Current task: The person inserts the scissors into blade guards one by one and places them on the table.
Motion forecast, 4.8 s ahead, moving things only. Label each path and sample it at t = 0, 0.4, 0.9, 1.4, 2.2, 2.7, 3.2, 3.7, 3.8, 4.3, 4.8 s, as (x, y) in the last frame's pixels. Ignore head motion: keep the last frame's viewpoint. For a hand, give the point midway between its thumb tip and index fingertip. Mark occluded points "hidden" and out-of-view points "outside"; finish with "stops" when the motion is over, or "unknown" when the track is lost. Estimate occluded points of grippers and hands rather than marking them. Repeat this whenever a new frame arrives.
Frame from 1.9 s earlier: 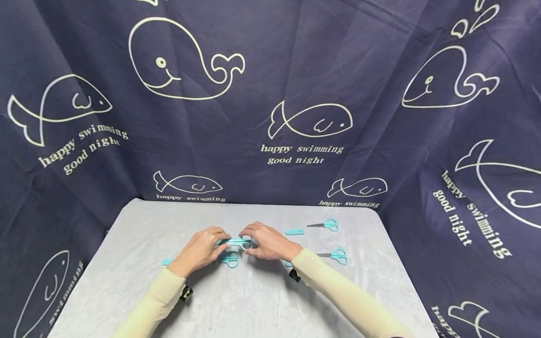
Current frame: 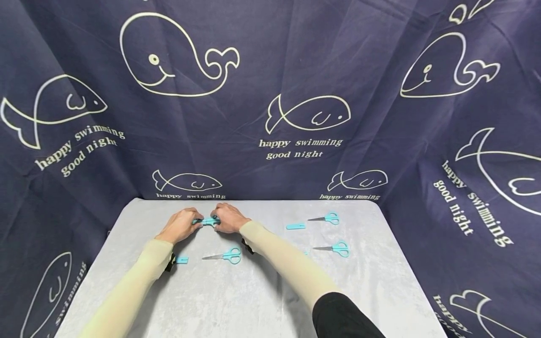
left hand: (207, 223) (208, 224) (207, 225) (207, 225) (208, 226) (217, 230) (231, 237) (249, 247) (253, 248) (275, 252) (295, 247)
right hand: (217, 224) (218, 224) (218, 225) (218, 224) (232, 225) (242, 230) (255, 236) (273, 239) (277, 239) (297, 239) (314, 231)

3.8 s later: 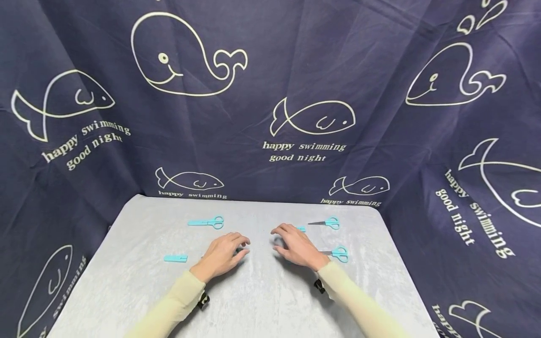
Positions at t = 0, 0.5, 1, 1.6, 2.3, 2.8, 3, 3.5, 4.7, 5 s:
left hand: (253, 249) (275, 253) (295, 250) (303, 233) (304, 228) (305, 227) (305, 228) (304, 230) stops
right hand: (277, 240) (298, 241) (314, 234) (330, 225) (334, 221) (334, 224) (334, 224) (334, 225) stops

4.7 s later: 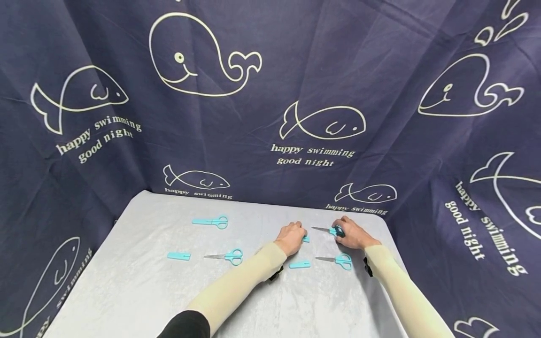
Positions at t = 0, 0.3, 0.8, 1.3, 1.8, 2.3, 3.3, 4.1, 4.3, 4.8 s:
turquoise-handled scissors: (332, 231) (333, 232) (333, 235) (331, 236) (330, 237) (329, 238) (314, 243) (305, 250) (302, 252) (293, 256)
turquoise blade guard: (305, 239) (305, 240) (304, 241) (301, 245) (297, 247) (288, 246) (269, 247) (251, 249) (249, 248) (244, 251)
left hand: (310, 238) (309, 238) (306, 240) (302, 244) (298, 246) (291, 245) (275, 247) (257, 249) (253, 249) (249, 253)
right hand: (339, 233) (340, 234) (340, 238) (339, 240) (338, 240) (337, 241) (321, 244) (311, 253) (309, 255) (301, 258)

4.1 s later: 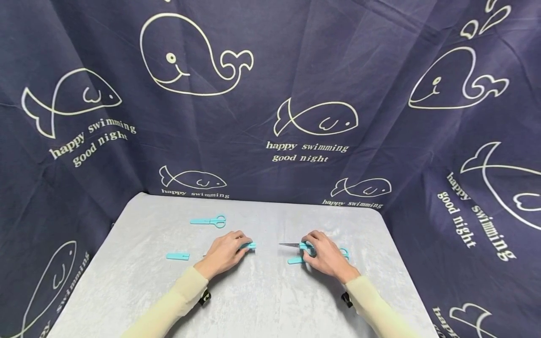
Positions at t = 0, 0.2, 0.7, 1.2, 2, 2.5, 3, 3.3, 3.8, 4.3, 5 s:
turquoise-handled scissors: (302, 245) (299, 247) (291, 251) (283, 252) (278, 251) (278, 252) (277, 252) (276, 253) (273, 254) stops
right hand: (309, 248) (307, 250) (299, 253) (290, 254) (285, 254) (285, 254) (284, 254) (282, 254) (280, 258) stops

